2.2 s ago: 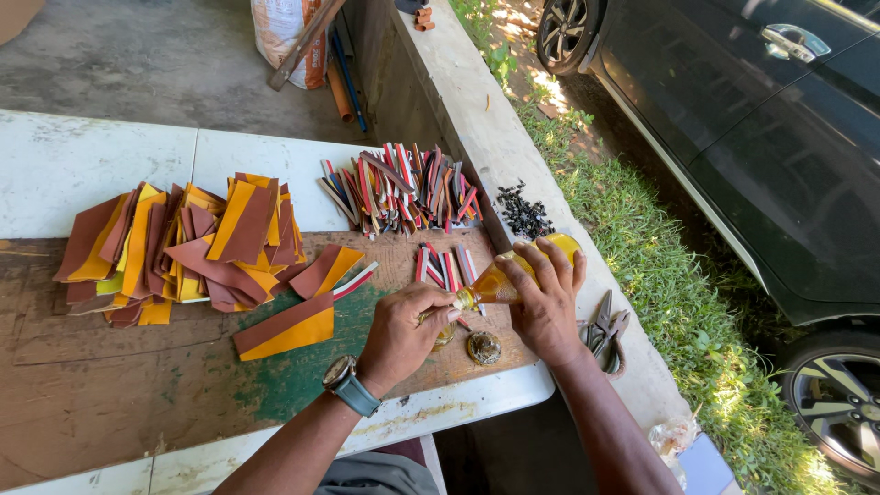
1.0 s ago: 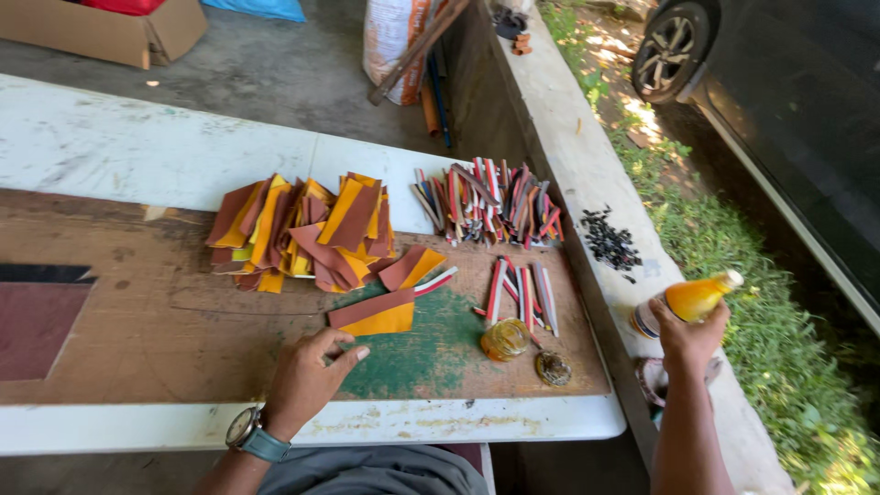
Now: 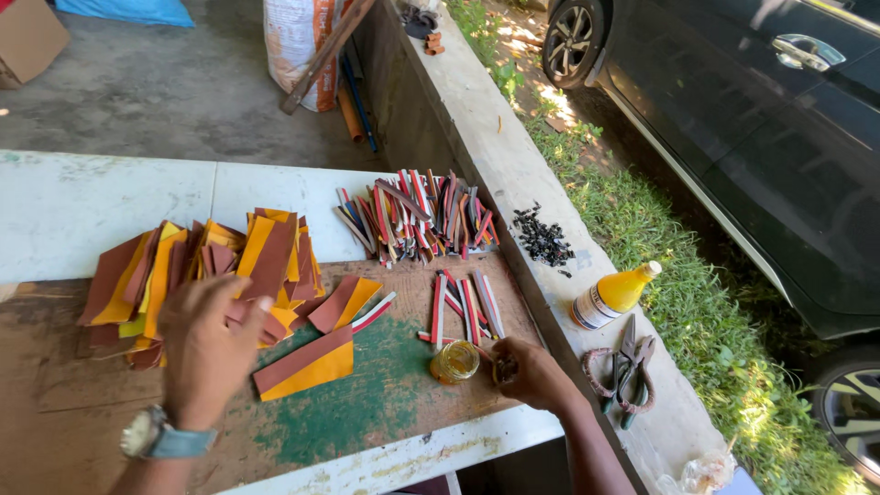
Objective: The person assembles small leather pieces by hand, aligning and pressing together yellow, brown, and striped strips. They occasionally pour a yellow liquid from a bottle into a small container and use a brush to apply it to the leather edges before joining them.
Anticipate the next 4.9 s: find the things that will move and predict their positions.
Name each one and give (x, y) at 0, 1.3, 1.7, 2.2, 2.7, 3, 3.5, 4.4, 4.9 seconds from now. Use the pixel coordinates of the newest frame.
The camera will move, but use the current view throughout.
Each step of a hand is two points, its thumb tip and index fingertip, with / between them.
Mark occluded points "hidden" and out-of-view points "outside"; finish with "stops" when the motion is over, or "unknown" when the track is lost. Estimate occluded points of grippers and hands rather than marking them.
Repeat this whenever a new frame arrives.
small glass glue jar: (455, 363) (526, 360) stops
glue-crusted jar lid: (505, 368) (542, 355) stops
brown leather piece with narrow yellow band: (267, 256) (267, 256) (273, 248) (327, 303) (338, 306) (328, 326) (322, 321) (330, 320) (330, 320)
red and white striped strip: hidden hidden hidden (431, 309) (435, 296) (439, 297) (348, 322) (331, 336) (387, 336)
red and white striped strip: hidden hidden hidden hidden hidden hidden hidden (320, 340) (310, 314)
left hand: (280, 307)/(259, 284) (195, 291)/(176, 270) (290, 317)/(304, 267) (326, 352)/(349, 321) (332, 319)/(310, 306) (316, 327)/(300, 304) (314, 320)/(303, 306) (321, 327)/(320, 327) (311, 310)/(310, 312)
right hand: (498, 387)/(494, 343) (534, 351)/(553, 330) (358, 357)/(368, 333) (440, 326)/(448, 312) (429, 317)/(444, 307) (440, 312)/(443, 304) (353, 332)/(355, 323) (352, 354)/(346, 352) (397, 329)/(391, 334)

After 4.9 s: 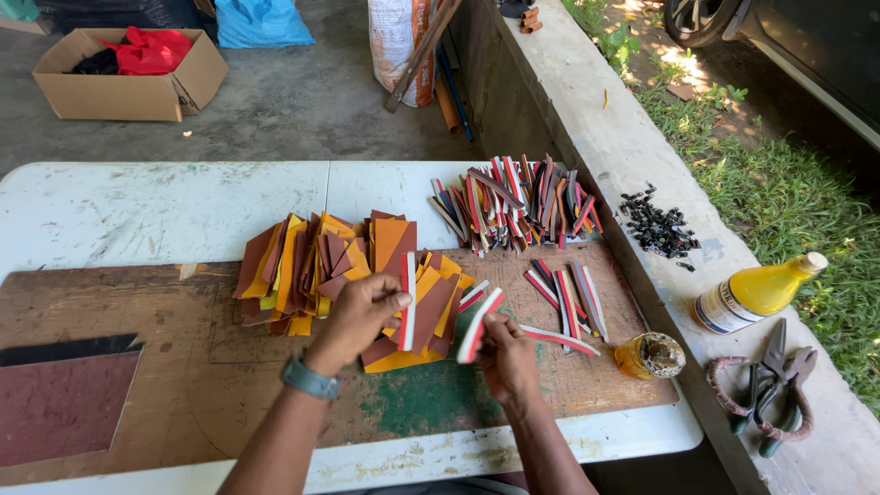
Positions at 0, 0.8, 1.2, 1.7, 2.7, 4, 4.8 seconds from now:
small glass glue jar: (643, 357) (643, 357) (643, 357) (643, 357) (485, 391) (516, 364) (515, 364)
glue-crusted jar lid: (661, 355) (661, 355) (661, 355) (661, 355) (491, 383) (591, 392) hidden
red and white striped strip: (480, 325) (436, 318) (499, 327) (506, 308) stops
red and white striped strip: (408, 301) (401, 300) (445, 333) (531, 404) (524, 415) hidden hidden
left hand: (408, 297)/(408, 299) (406, 292)/(401, 291) (445, 326)/(447, 325) (407, 318)/(385, 291) (499, 408)/(480, 359) (526, 385)/(504, 347) (419, 328)/(397, 311)
right hand: (490, 318)/(484, 323) (443, 317)/(456, 305) (506, 320)/(509, 313) (593, 381)/(622, 348) (537, 419)/(537, 377) (579, 390)/(589, 368) (526, 395)/(523, 354)

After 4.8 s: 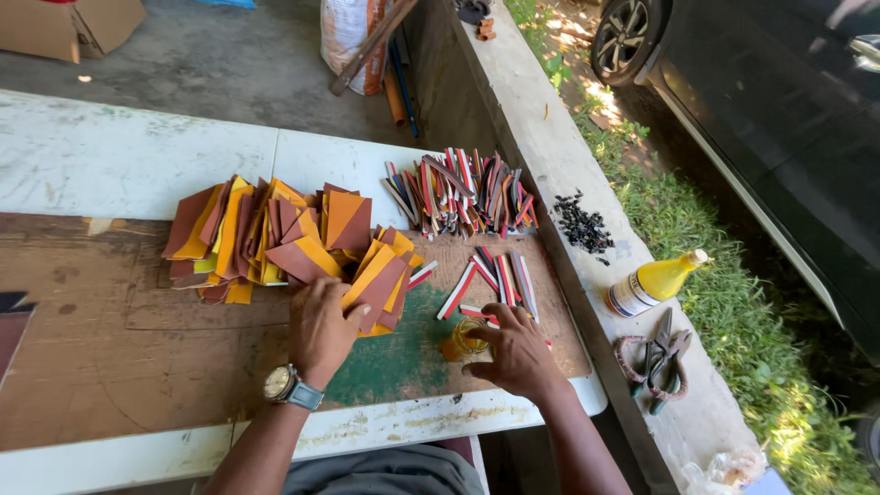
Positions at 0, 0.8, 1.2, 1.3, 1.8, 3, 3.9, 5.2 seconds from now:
brown leather piece with narrow yellow band: (375, 285) (372, 280) (367, 280) (339, 281) (330, 316) (378, 363) (357, 355) (379, 374)
left hand: (367, 305)/(347, 286) (370, 309)/(340, 286) (344, 299)/(329, 300) (319, 288)/(312, 287) (309, 315)/(303, 290) (390, 340)/(392, 335) (365, 358)/(369, 319) (373, 385)/(384, 331)
right hand: (468, 372)/(467, 334) (474, 365)/(474, 324) (471, 344)/(477, 309) (456, 351)/(462, 318) (453, 351)/(457, 315) (464, 382)/(463, 345) (472, 411)/(474, 356) (416, 416)/(406, 353)

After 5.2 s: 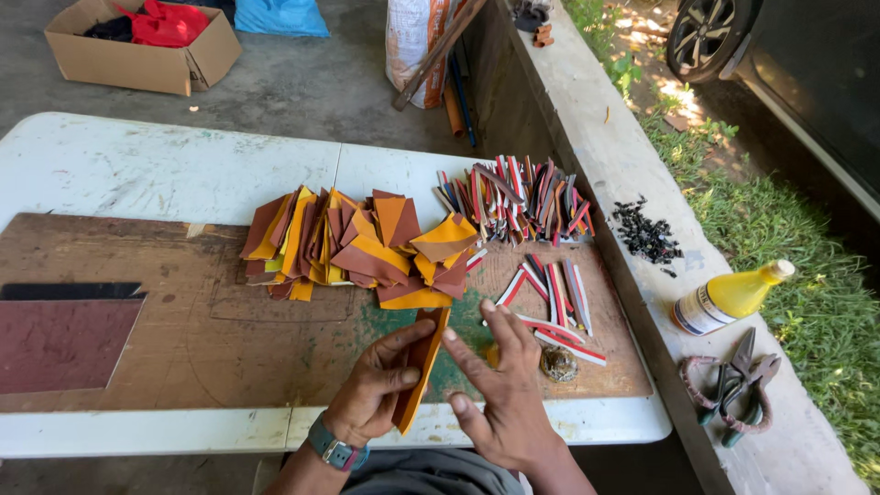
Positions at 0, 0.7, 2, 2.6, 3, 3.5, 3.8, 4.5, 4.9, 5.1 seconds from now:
brown leather piece with narrow yellow band: (419, 367) (418, 351) (427, 338) (414, 329) (418, 330) (431, 338) (430, 351) (421, 367) (413, 361) (417, 360)
left hand: (414, 377)/(427, 328) (419, 376)/(427, 332) (420, 358)/(431, 308) (421, 360)/(423, 316) (416, 358)/(421, 309) (421, 366)/(430, 317) (419, 380)/(432, 326) (406, 398)/(425, 343) (406, 390)/(418, 340) (411, 387)/(423, 337)
right hand: (451, 406)/(444, 347) (520, 364)/(521, 350) (427, 436)/(424, 376) (519, 363)/(521, 348) (492, 397)/(499, 350) (445, 435)/(441, 378) (455, 406)/(450, 353) (508, 375)/(511, 325) (500, 376)/(504, 344) (512, 378)/(515, 341)

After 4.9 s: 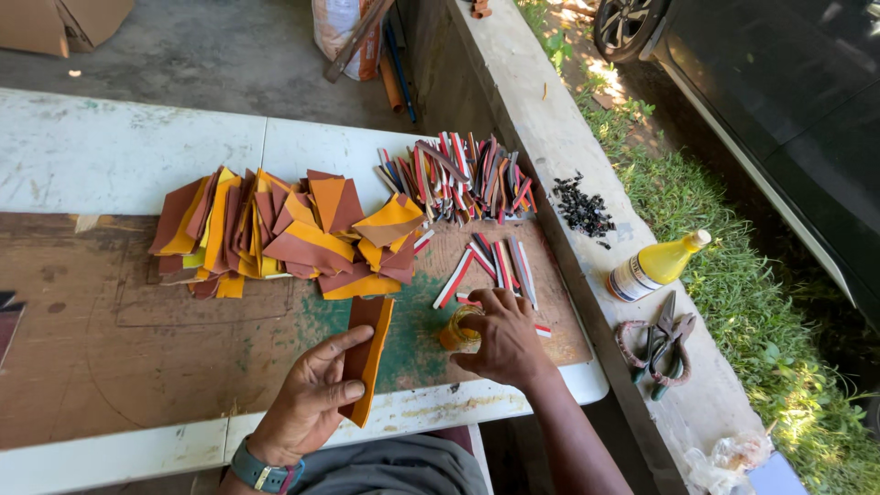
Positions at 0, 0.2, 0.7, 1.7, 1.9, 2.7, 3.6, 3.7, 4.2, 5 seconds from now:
brown leather piece with narrow yellow band: (364, 357) (368, 356) (399, 360) (397, 347) (393, 338) (226, 355) (108, 373) stops
brown leather piece with wide yellow triangle: (389, 221) (389, 221) (389, 221) (389, 221) (389, 221) (389, 221) (389, 221) (400, 221) (400, 234) (354, 327)
left hand: (358, 388)/(369, 333) (363, 384)/(374, 329) (386, 388)/(400, 331) (385, 373)/(396, 317) (383, 368)/(394, 309) (224, 373)/(223, 328) (372, 243)/(362, 225) (396, 232)/(381, 217) (392, 239)/(383, 225) (359, 327)/(353, 297)
right hand: (457, 361)/(459, 328) (469, 362)/(470, 324) (452, 416)/(446, 344) (416, 428)/(402, 374) (412, 436)/(399, 384) (430, 429)/(437, 375) (484, 365)/(476, 321) (478, 370)/(470, 328) (467, 373)/(463, 336) (498, 383)/(494, 343)

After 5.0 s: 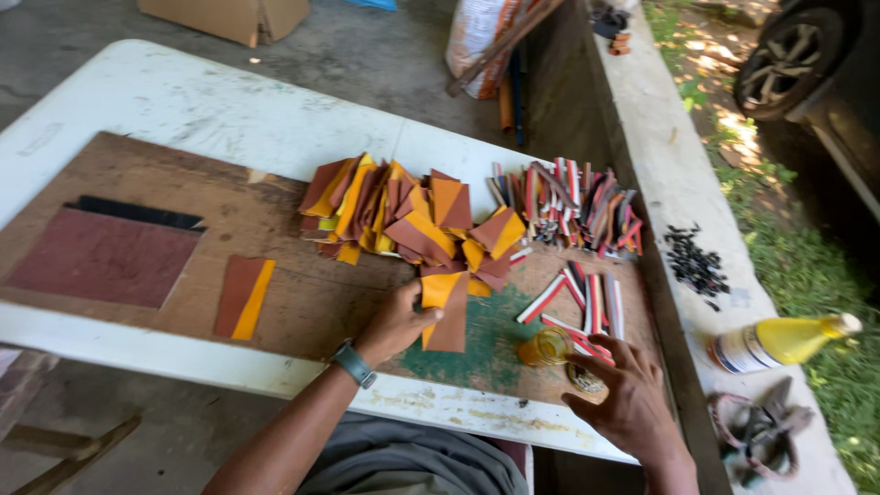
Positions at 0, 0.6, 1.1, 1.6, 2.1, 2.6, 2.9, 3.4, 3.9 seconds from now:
brown leather piece with wide yellow triangle: (444, 309) (467, 334) (463, 357) (469, 302) (505, 262) (543, 253) (525, 258) (495, 271) (490, 278)
red and white striped strip: (542, 298) (542, 298) (542, 298) (542, 298) (554, 274) (575, 253) (585, 249) (496, 273) (467, 275)
left hand: (445, 312)/(445, 284) (452, 342)/(449, 310) (456, 377)/(467, 348) (466, 327)/(474, 299) (502, 284)/(509, 256) (537, 272)/(546, 245) (520, 271)/(529, 248) (487, 267)/(499, 272) (462, 262)/(463, 274)
right hand: (567, 400)/(571, 360) (491, 347)/(525, 304) (483, 332)/(503, 279) (605, 307)/(640, 266) (560, 289)/(574, 240) (562, 274)/(593, 234) (571, 270)/(595, 233) (504, 279)/(546, 231) (499, 288)/(541, 231)

